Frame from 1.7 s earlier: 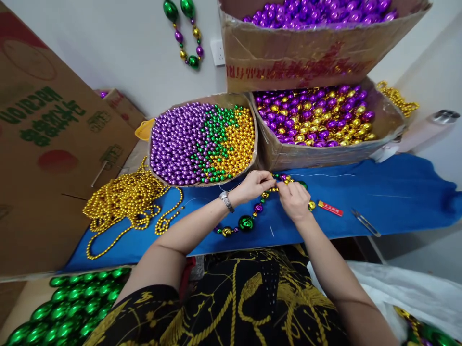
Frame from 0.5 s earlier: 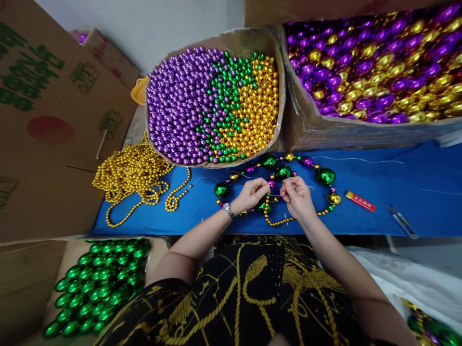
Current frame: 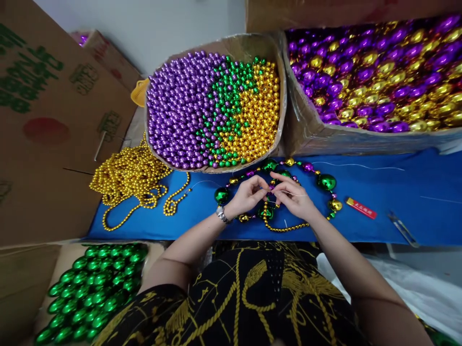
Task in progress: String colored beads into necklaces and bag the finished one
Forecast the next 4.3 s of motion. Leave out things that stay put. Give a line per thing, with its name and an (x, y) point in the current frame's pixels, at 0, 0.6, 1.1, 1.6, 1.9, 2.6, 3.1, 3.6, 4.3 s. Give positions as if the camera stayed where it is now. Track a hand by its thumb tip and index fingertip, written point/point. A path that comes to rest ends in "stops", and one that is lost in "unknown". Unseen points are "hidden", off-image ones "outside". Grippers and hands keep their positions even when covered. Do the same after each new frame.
green, purple and gold bead necklace: (276, 192) (277, 192) (276, 191) (277, 191) (277, 193) (281, 191) (280, 191) (282, 191) (293, 194)
left hand: (271, 191)/(267, 191) (261, 197)/(270, 199) (268, 196)/(266, 197) (250, 188)/(249, 194) (279, 192)/(280, 190) (272, 182)/(273, 185) (268, 186)/(268, 187) (261, 188)/(254, 194) (302, 204)/(308, 194)
right hand: (275, 193)/(274, 194) (272, 188)/(275, 187) (276, 191)/(275, 195) (289, 196)/(293, 202) (281, 187)/(281, 188) (273, 194)/(269, 188) (279, 195)/(278, 197) (303, 186)/(304, 194) (332, 181)/(316, 190)

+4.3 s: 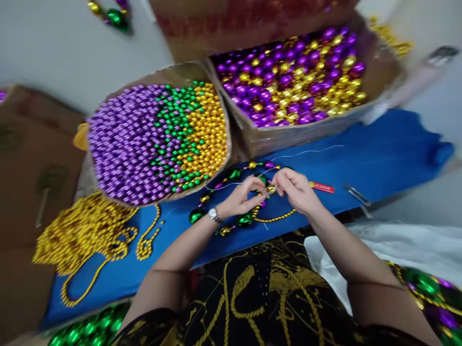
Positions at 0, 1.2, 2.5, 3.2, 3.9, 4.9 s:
red lighter: (323, 187) (323, 187) (313, 186) (276, 191) (322, 183) (330, 186)
left hand: (264, 201)/(266, 190) (271, 199)/(285, 182) (271, 196)/(277, 172) (273, 200)/(280, 175) (275, 195)/(279, 165) unknown
right hand: (276, 175)/(271, 185) (279, 196)/(275, 198) (313, 188)/(313, 181) (279, 188)/(283, 197) (314, 184)/(319, 182) unknown

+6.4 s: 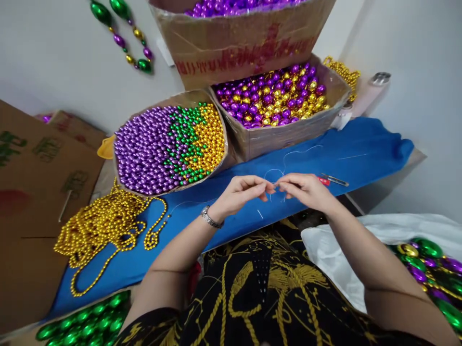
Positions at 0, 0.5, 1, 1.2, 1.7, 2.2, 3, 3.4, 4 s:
thin white thread: (274, 181) (303, 205) (301, 189) (330, 195) (289, 178) (278, 191) (290, 195) (290, 193) (292, 189)
left hand: (269, 188)/(274, 191) (277, 221)/(281, 223) (304, 197)/(303, 203) (308, 230)/(305, 231) (260, 187)/(261, 190) (209, 202)/(212, 206) (198, 202)/(202, 203) (203, 198)/(207, 195) (215, 198)/(218, 196)
right hand: (282, 187)/(277, 189) (330, 194)/(332, 198) (310, 193)/(308, 192) (329, 159)/(326, 156) (267, 198)/(260, 199) (238, 215)/(236, 215) (212, 200)/(215, 201) (210, 197)/(213, 198) (223, 198)/(220, 193)

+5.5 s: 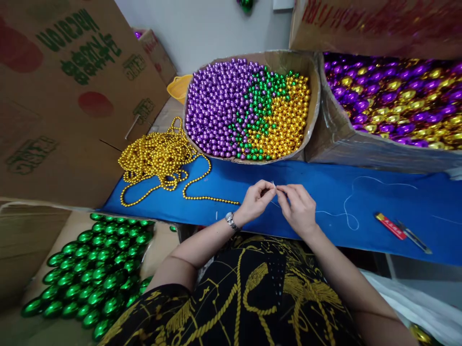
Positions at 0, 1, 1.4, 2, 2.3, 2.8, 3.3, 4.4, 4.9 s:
short gold bead strand: (217, 200) (246, 202) (248, 206) (269, 201) (272, 211) (257, 220) (262, 220) (296, 176) (337, 174)
thin white thread: (336, 213) (335, 212) (335, 214) (340, 211) (332, 205) (326, 213) (334, 213) (374, 180) (374, 180)
left hand: (278, 190)/(275, 193) (262, 192)/(265, 192) (267, 201)/(270, 191) (268, 203)/(271, 194) (233, 208)/(233, 208) (218, 217)/(218, 216) (216, 215)/(215, 216) (220, 190)/(215, 192) unknown
right hand: (280, 193)/(276, 189) (266, 200)/(259, 192) (273, 198)/(274, 200) (283, 200)/(280, 197) (317, 216)/(316, 215) (304, 225)/(304, 226) (305, 226)/(307, 226) (272, 191)/(267, 191) (358, 188)/(353, 180)

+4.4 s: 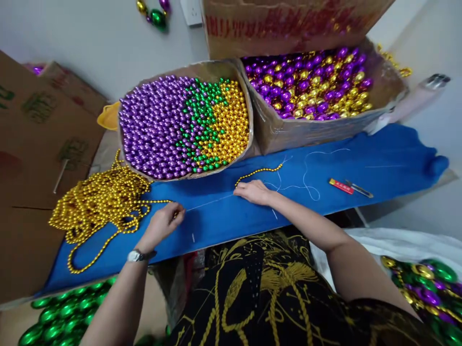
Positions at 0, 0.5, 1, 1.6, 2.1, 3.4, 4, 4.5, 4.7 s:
metal thread snips: (359, 188) (359, 188) (337, 169) (220, 196) (238, 192) (227, 194) (271, 219) (367, 236) (350, 230)
short gold bead strand: (258, 171) (289, 158) (289, 159) (289, 159) (289, 159) (289, 159) (289, 159) (286, 166) (283, 166)
long heaped gold bead strand: (100, 205) (101, 204) (101, 203) (104, 203) (100, 202) (112, 202) stops
right hand: (241, 193)/(236, 194) (308, 164)/(303, 158) (334, 179)/(331, 169) (217, 199)/(218, 196) (236, 197)/(237, 189) (227, 197)/(229, 193) (268, 219)/(270, 220) (365, 232)/(359, 233) (356, 233)/(350, 228)

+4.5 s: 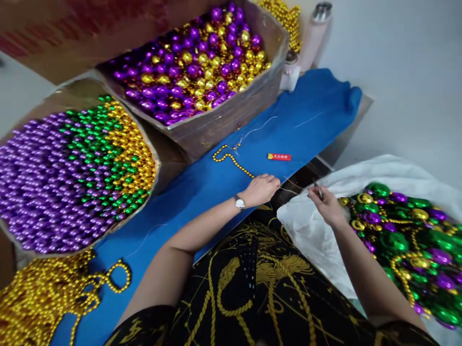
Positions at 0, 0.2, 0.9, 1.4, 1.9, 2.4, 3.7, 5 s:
metal thread snips: (318, 191) (306, 191) (293, 189) (295, 156) stops
thin beading needle: (309, 120) (309, 120) (309, 120) (309, 121) (267, 150) (252, 169) (251, 171) (244, 165)
left hand: (278, 187)/(276, 190) (283, 186)/(281, 188) (285, 185)/(285, 188) (266, 166)/(261, 172) (247, 163)/(247, 168) (248, 166)/(248, 169) (249, 166)/(249, 171) (242, 155)/(240, 161)
right hand: (311, 191)/(310, 192) (306, 194)/(304, 191) (299, 190)/(297, 187) (298, 133)/(295, 130) (273, 156)/(269, 153) (259, 175)/(252, 173) (257, 176)/(251, 176) (252, 173)/(246, 169)

